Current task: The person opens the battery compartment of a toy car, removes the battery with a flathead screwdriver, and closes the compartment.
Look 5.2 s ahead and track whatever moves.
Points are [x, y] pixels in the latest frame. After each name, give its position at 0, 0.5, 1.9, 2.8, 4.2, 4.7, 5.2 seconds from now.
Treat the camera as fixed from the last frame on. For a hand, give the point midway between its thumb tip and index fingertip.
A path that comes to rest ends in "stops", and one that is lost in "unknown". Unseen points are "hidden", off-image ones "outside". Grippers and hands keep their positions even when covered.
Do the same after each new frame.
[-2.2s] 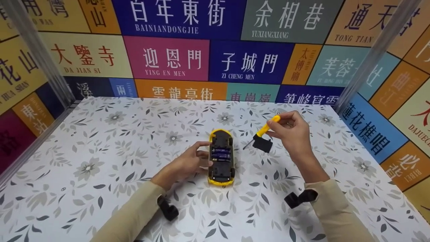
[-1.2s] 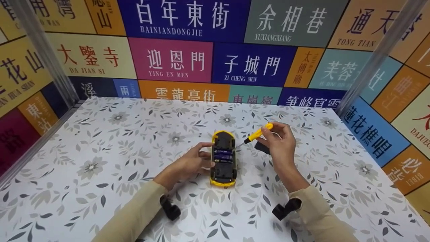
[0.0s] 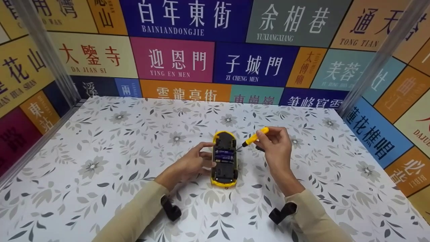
right hand: [266, 127] [260, 130] [270, 130] [268, 126] [268, 131] [273, 132] [274, 128]

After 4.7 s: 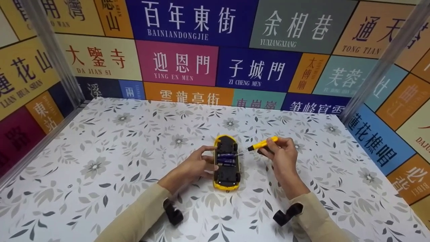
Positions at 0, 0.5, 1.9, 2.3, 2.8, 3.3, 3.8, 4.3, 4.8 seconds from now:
right hand: [275, 136] [276, 132] [263, 136] [270, 136] [275, 139] [279, 133] [267, 134] [264, 136] [263, 137]

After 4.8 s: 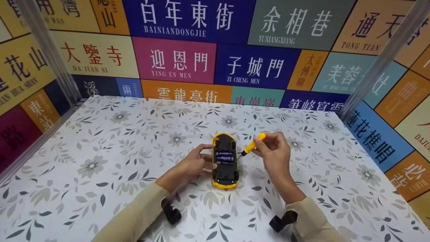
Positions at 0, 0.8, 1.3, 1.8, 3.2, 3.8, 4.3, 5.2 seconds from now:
yellow-handled screwdriver: [250, 147] [258, 148] [259, 146] [273, 140] [304, 138] [317, 142] [324, 146] [318, 151]
right hand: [262, 134] [269, 137] [273, 133] [287, 126] [318, 126] [331, 134] [340, 140] [335, 149]

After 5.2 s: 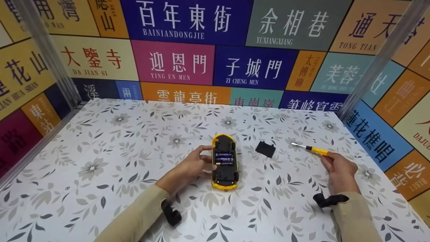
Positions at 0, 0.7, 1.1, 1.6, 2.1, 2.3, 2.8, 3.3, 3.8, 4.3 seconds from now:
yellow toy car: [224, 162] [225, 162] [225, 162] [224, 162] [225, 164] [225, 165] [225, 164] [225, 168] [226, 175] [226, 180]
black and gold battery: [224, 163] [224, 163] [224, 163] [224, 163] [224, 166] [224, 167] [224, 165] [224, 170] [223, 177] [222, 182]
right hand: [334, 149] [335, 150] [337, 145] [332, 134] [304, 125] [293, 124] [264, 131] [251, 137] [248, 143] [245, 152]

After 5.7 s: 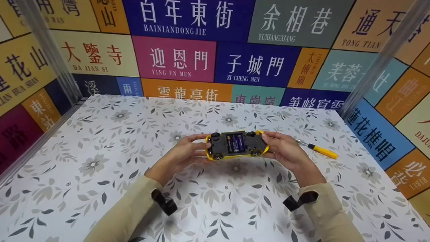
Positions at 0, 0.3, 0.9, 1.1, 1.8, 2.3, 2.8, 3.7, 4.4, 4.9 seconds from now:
yellow toy car: [236, 145] [236, 146] [235, 148] [235, 148] [236, 151] [235, 153] [233, 157] [232, 163] stops
left hand: [214, 137] [214, 139] [214, 139] [214, 140] [216, 143] [217, 144] [217, 148] [216, 153] stops
right hand: [265, 131] [264, 132] [263, 136] [265, 134] [250, 138] [239, 147] [235, 154] [232, 158] stops

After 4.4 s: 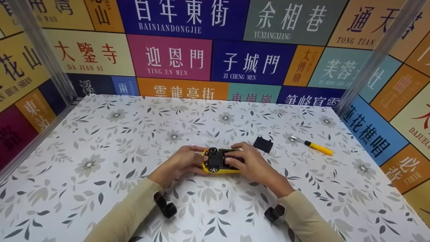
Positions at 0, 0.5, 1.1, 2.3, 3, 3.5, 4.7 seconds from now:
black and gold battery: hidden hidden hidden hidden hidden [230, 150] [289, 130]
right hand: [230, 154] [229, 156] [231, 155] [230, 160] [229, 159] [236, 142] [293, 118]

